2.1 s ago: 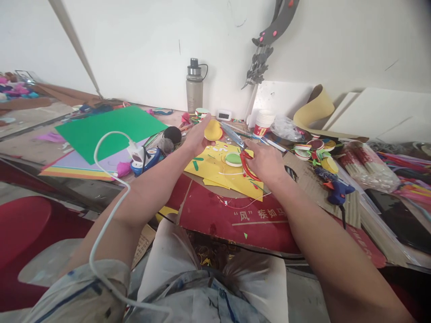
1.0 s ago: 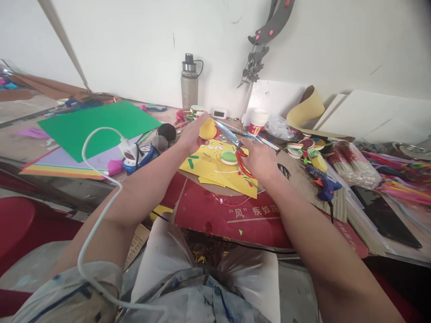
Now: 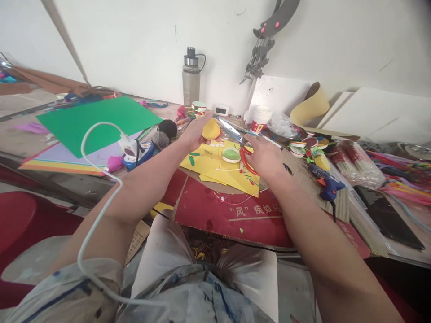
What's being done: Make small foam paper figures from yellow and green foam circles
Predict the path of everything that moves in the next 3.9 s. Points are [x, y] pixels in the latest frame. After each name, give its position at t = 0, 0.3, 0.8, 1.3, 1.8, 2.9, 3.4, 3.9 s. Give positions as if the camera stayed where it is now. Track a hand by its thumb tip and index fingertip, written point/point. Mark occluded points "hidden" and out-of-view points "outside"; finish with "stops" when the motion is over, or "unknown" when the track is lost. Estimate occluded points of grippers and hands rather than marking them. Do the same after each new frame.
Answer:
red-handled scissors: [242, 144] [241, 145] [241, 146] [245, 142] [253, 136] [241, 140] stops
yellow foam circle with red rim: [211, 130] [210, 130] [209, 130] [212, 127] [221, 132] [209, 122] stops
left hand: [214, 106]/[218, 119] [214, 107]/[217, 120] [213, 105]/[217, 121] [215, 109]/[222, 119] [221, 124]/[231, 121] [206, 100]/[213, 111] [209, 102]/[215, 114] [206, 102]/[215, 111]
right hand: [247, 150]/[243, 139] [245, 149]/[242, 140] [246, 151]/[241, 140] [244, 145]/[240, 137] [241, 132]/[241, 133] [247, 148]/[244, 139] stops

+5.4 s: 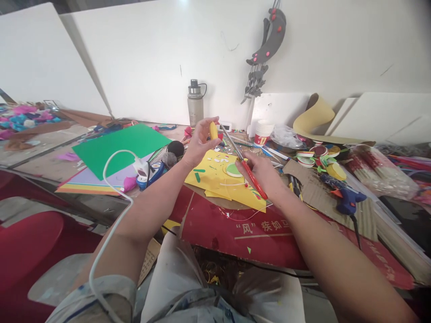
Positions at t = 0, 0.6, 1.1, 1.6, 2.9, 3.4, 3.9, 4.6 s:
red-handled scissors: [242, 161] [256, 153] [258, 153] [257, 164] [258, 180] hidden hidden hidden
yellow foam circle with red rim: [214, 132] [230, 141] [227, 142] [232, 156] [237, 163] [235, 164] [234, 150] [232, 151]
green foam circle with white rim: [233, 170] [233, 170] [233, 170] [233, 170] [233, 170] [236, 172] [241, 155] [239, 152]
left hand: [220, 140]/[214, 122] [226, 148]/[231, 128] [227, 143]/[230, 132] [238, 163]/[239, 152] [243, 170]/[236, 160] [240, 173]/[237, 164] unknown
right hand: [237, 164]/[243, 168] [239, 147]/[247, 155] [242, 149]/[246, 154] [258, 167]/[260, 163] [252, 166]/[244, 165] [240, 174]/[241, 169] [236, 161]/[237, 144] [233, 161]/[237, 143]

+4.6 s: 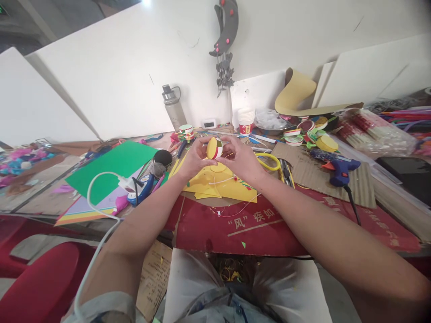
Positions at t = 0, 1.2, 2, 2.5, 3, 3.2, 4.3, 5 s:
yellow foam circle with red rim: [213, 149] [207, 141] [205, 141] [222, 148] [230, 147] [235, 143] [227, 153] [224, 154]
green foam circle with white rim: [220, 149] [224, 146] [223, 163] [219, 164] [219, 164] [219, 161] [219, 154] [219, 155]
left hand: [216, 166]/[212, 140] [214, 149]/[204, 130] [199, 135]/[206, 138] [220, 148]/[224, 141] [231, 165]/[228, 140] [229, 165]/[221, 134] [226, 166]/[222, 145] [227, 170]/[222, 145]
right hand: [216, 160]/[216, 140] [222, 157]/[226, 139] [223, 165]/[223, 147] [223, 157]/[222, 142] unknown

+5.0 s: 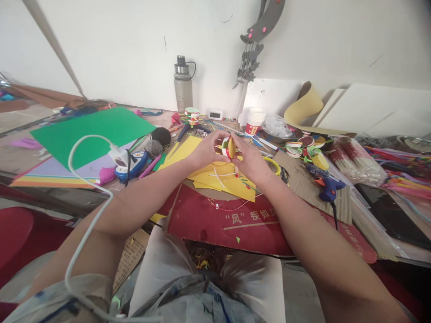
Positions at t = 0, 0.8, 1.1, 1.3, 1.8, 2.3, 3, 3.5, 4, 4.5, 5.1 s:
yellow foam circle with red rim: [230, 148] [230, 148] [223, 138] [225, 138] [227, 141] [227, 143] [226, 141] [227, 140] [229, 142] [240, 135] [236, 139]
green foam circle with white rim: [225, 147] [230, 138] [233, 134] [232, 129] [230, 134] [229, 136] [228, 130] [227, 131] [230, 134] [231, 134] [228, 138]
left hand: [231, 164]/[230, 138] [232, 147]/[234, 136] [222, 138]/[223, 127] [224, 140]/[222, 127] [227, 147]/[225, 134] [229, 141]/[227, 135] [226, 135]/[225, 133] [226, 136]/[223, 133] [227, 139]/[226, 135] [222, 127]/[232, 137] [226, 132]/[232, 139]
right hand: [232, 160]/[225, 130] [235, 157]/[225, 131] [228, 149]/[236, 126] [229, 146]/[231, 132] [236, 147]/[232, 138] [235, 147]/[230, 135] [235, 145]/[236, 138] [235, 143]/[237, 138] [235, 142]/[239, 133] [242, 133]/[241, 140] [236, 138]/[238, 143]

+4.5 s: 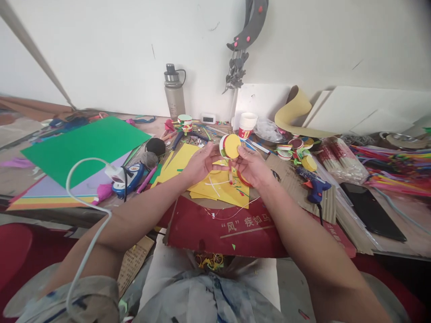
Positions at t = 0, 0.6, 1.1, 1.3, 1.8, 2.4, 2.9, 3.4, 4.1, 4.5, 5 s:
yellow foam circle with red rim: [232, 146] [228, 151] [228, 153] [228, 152] [227, 152] [223, 156] [223, 154] stops
left hand: [215, 141]/[224, 148] [218, 146]/[225, 150] [220, 147]/[226, 152] [219, 146]/[224, 152] [219, 146]/[224, 153] [226, 159]/[223, 154] [224, 158]/[222, 149] [223, 158]/[222, 148] [224, 159]/[222, 148] [221, 154]/[219, 144] [221, 155]/[220, 146]

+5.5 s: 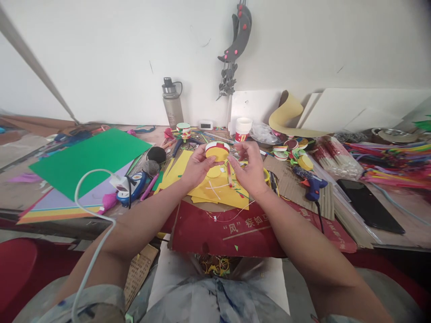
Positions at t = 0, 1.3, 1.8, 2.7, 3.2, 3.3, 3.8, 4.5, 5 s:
green foam circle with white rim: [218, 145] [224, 146] [224, 147] [224, 153] [222, 155] [221, 156] [218, 157] [218, 158] [232, 145]
left hand: [217, 157]/[215, 148] [223, 161]/[221, 153] [212, 150]/[221, 152] [218, 151]/[225, 155] [219, 158]/[222, 153] [218, 159]/[222, 152] [216, 160]/[221, 151] [215, 161]/[221, 150] [214, 163]/[220, 147]
right hand: [228, 156]/[233, 148] [226, 155]/[228, 151] [226, 156]/[227, 152] [223, 159]/[226, 155] [223, 161]/[224, 156] [222, 162]/[224, 157] [224, 163]/[222, 158] [224, 161]/[220, 158] [238, 150]/[235, 145]

